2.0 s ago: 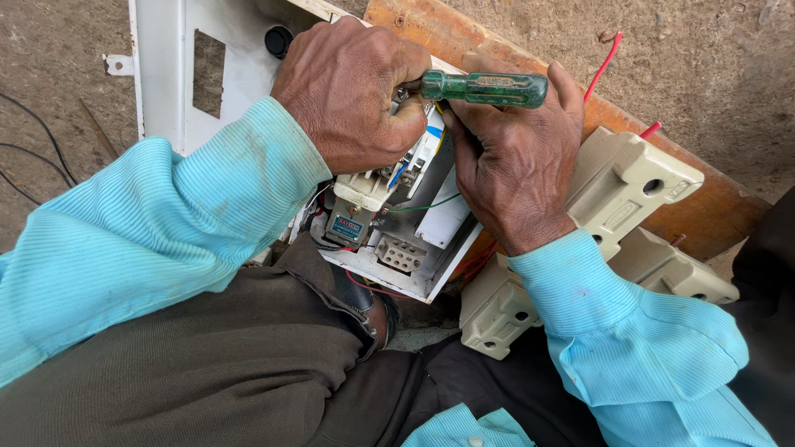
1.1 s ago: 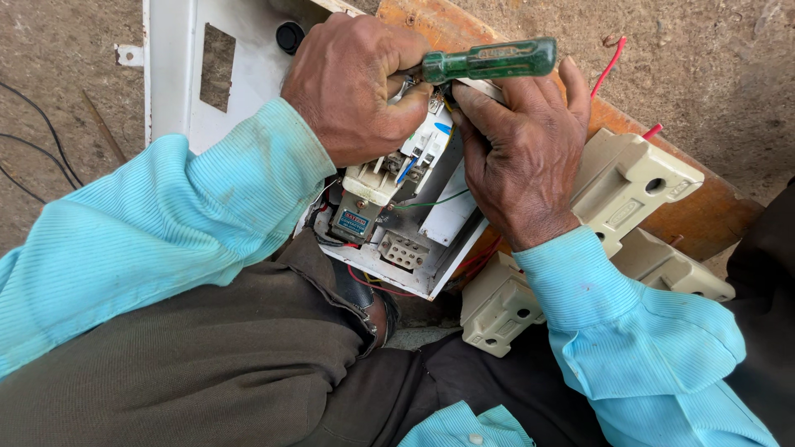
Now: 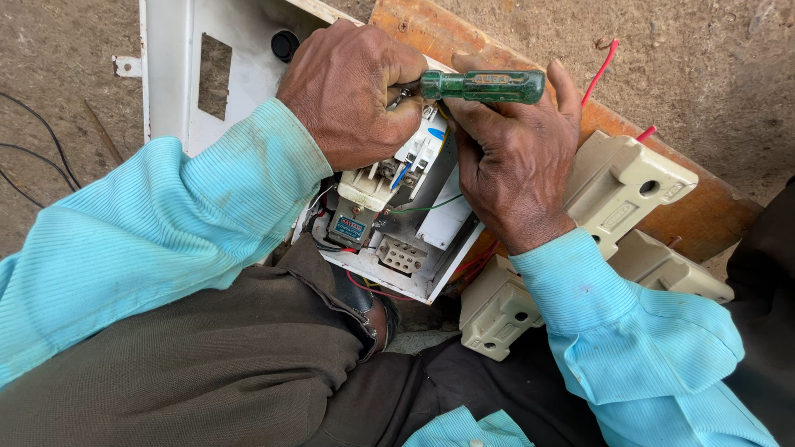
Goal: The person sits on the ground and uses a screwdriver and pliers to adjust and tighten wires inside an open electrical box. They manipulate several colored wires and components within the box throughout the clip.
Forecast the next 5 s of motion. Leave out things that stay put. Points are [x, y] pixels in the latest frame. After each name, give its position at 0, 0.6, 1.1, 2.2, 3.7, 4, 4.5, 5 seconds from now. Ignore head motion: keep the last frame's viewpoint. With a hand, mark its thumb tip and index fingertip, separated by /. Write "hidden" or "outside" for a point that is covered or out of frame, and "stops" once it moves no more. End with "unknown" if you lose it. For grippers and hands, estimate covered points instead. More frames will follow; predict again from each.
green-handled screwdriver: [462, 86] [460, 83] [465, 87] [457, 67] [466, 49] [451, 36] [404, 28] [386, 69]
left hand: [415, 98]/[406, 94] [414, 96]/[389, 105] [413, 96]/[400, 103] [402, 86]/[384, 90] [407, 83]/[416, 77] [429, 71]/[420, 76] [413, 64]/[383, 87] [370, 73]/[377, 65]

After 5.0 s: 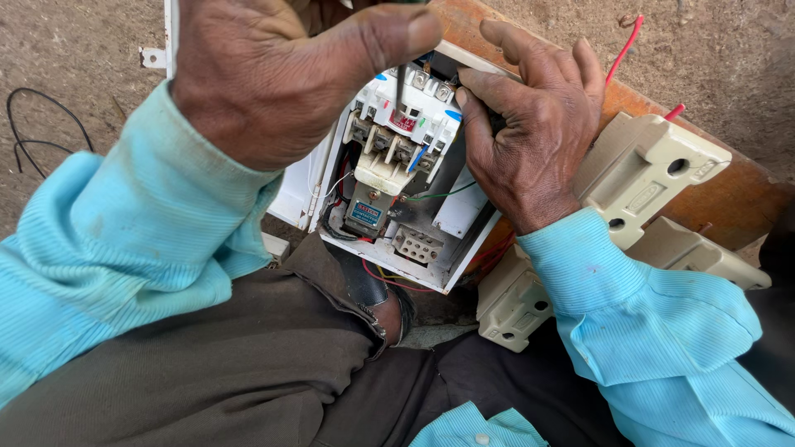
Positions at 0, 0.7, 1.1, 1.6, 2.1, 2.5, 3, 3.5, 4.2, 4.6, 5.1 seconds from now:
green-handled screwdriver: [404, 43] [346, 64] [352, 70] [341, 52] [325, 59] [311, 67] [328, 98] [331, 105] [335, 96] [373, 103] [388, 101]
thin yellow wire: hidden [454, 118] [453, 122] [449, 126] [447, 130] [447, 132] [444, 130] [443, 130] [440, 130] [434, 125] [432, 124]
left hand: [388, 47]/[395, 40] [395, 85]/[366, 62] [389, 84]/[375, 62] [382, 68]/[363, 47] [373, 67]/[355, 48] [373, 88]/[343, 58] [369, 103]/[350, 79] [375, 114]/[352, 91] [340, 125]/[334, 88] [379, 119]/[342, 106] [356, 134]/[342, 107]
right hand: [472, 102]/[467, 88] [471, 98]/[459, 87] [469, 102]/[458, 89] [464, 104]/[454, 88] [461, 105]/[453, 90] [461, 105]/[451, 90] [462, 103]/[449, 89] [463, 103]/[450, 89] [456, 102]/[444, 85] [453, 99]/[435, 80] [453, 92]/[435, 78]

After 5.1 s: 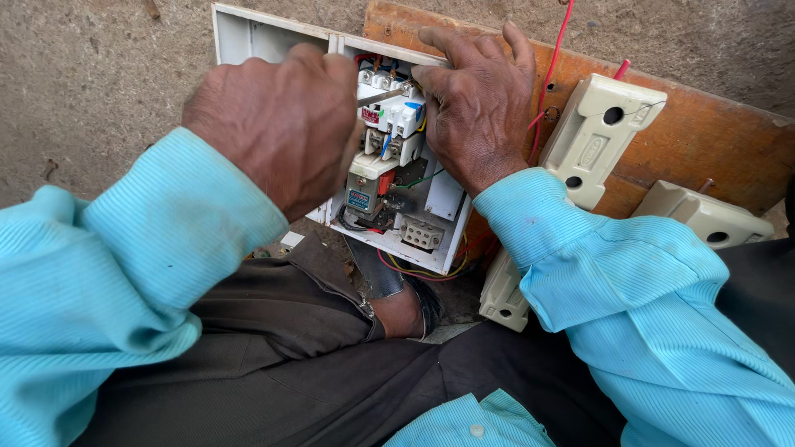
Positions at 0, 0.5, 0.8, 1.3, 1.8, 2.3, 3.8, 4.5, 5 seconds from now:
green-handled screwdriver: [364, 102] [375, 92] [362, 97] [363, 98] [363, 97] [378, 93] hidden hidden [359, 102]
thin yellow wire: [422, 122] [422, 121] [422, 120] [422, 122] [423, 121] [424, 120] [430, 116] [431, 119] [442, 114]
left hand: [339, 131]/[328, 111] [326, 126]/[307, 108] [361, 112]/[326, 100] [342, 111]/[314, 94] [353, 103]/[356, 106] [326, 125]/[338, 99] [365, 113]/[370, 91] [357, 134]/[370, 117] [317, 122]/[322, 110]
right hand: [437, 91]/[419, 81] [434, 85]/[415, 76] [428, 88]/[415, 75] [428, 83]/[414, 74] [430, 81]/[413, 71] [431, 85]/[417, 74] [433, 80]/[421, 69] [439, 84]/[423, 72] [445, 84]/[439, 73]

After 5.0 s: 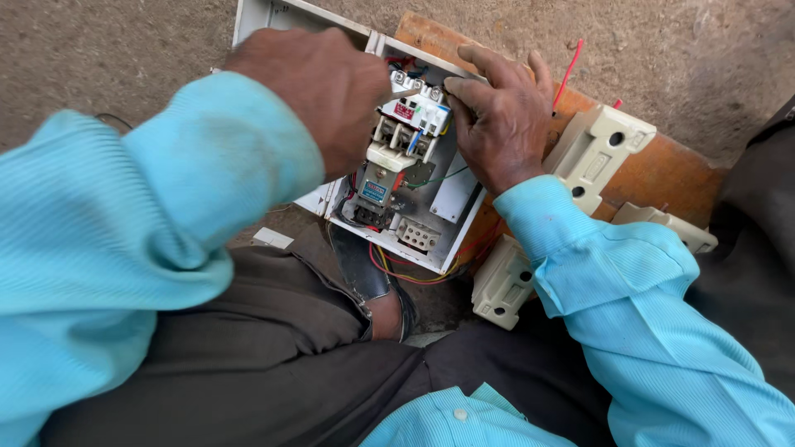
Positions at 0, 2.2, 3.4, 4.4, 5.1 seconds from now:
green-handled screwdriver: [390, 97] [238, 59] hidden hidden hidden
teal-handled cutting pliers: hidden hidden [335, 264] [62, 284] [463, 352]
left hand: [350, 109]/[349, 99] [234, 84]/[227, 49] [352, 285]/[329, 270] [145, 314]/[108, 293] [474, 419]/[491, 378]
right hand: [452, 99]/[449, 89] [484, 85]/[490, 80] [686, 168]/[704, 138] [580, 330]/[590, 298] [480, 418]/[470, 339]

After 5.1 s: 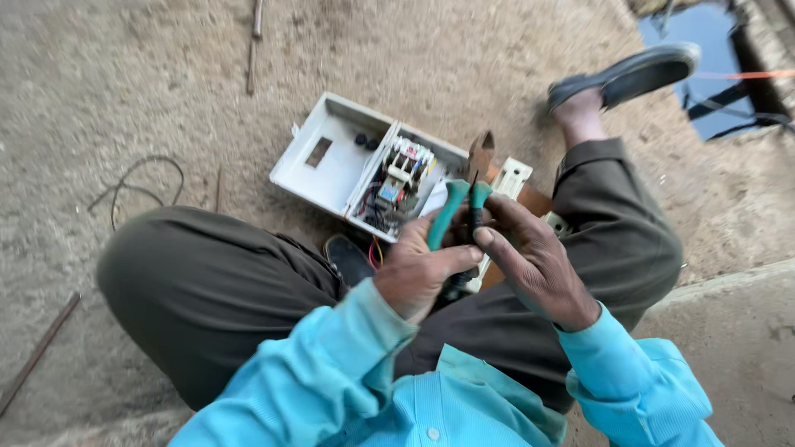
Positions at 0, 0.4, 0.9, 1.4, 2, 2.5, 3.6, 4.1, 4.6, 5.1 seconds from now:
teal-handled cutting pliers: [467, 205] [471, 232] [454, 187] [452, 184] [454, 181] [453, 181] stops
left hand: [475, 255]/[482, 228] [491, 249]/[493, 250] [475, 194]/[481, 197] [472, 185]/[482, 198] [472, 182]/[481, 192] [468, 183]/[478, 190] [450, 184]/[467, 194] [456, 189]/[471, 192] [456, 192]/[471, 195] [452, 184]/[469, 183]
right hand: [481, 234]/[469, 203] [482, 223]/[471, 234] [464, 176]/[460, 167] [462, 173]/[458, 164] [461, 168]/[458, 163] [459, 165]/[456, 159] [454, 165]/[452, 167] [456, 160]/[453, 160] [457, 158]/[455, 157] [452, 167]/[454, 162]

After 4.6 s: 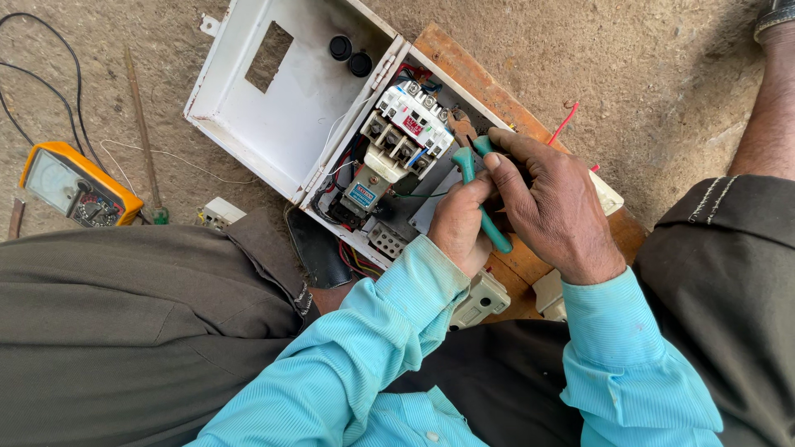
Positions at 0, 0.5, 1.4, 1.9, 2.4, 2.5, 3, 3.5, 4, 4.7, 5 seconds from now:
teal-handled cutting pliers: [475, 168] [473, 168] [480, 166] [498, 244] [427, 284] [431, 286] [438, 287] stops
thin yellow wire: [450, 118] [451, 117] [453, 118] [461, 124] [469, 118] [471, 118] [478, 119] [486, 118] [479, 121] stops
left hand: [487, 168]/[508, 179] [483, 158]/[511, 161] [508, 169]/[519, 181] [525, 269]/[523, 272] [442, 323]/[456, 322] [443, 326]/[454, 323] [450, 334]/[461, 332] [453, 341]/[470, 336] [456, 340]/[470, 344] [451, 339]/[468, 342] [450, 338]/[465, 337]
right hand: [492, 158]/[496, 134] [478, 173]/[494, 137] [514, 137]/[522, 115] [486, 120]/[480, 102] [479, 107]/[477, 102] [481, 109]/[480, 105] [503, 104]/[502, 115] [490, 105]/[493, 115] [487, 111]/[487, 104] [490, 90]/[507, 117] [499, 101]/[502, 113]

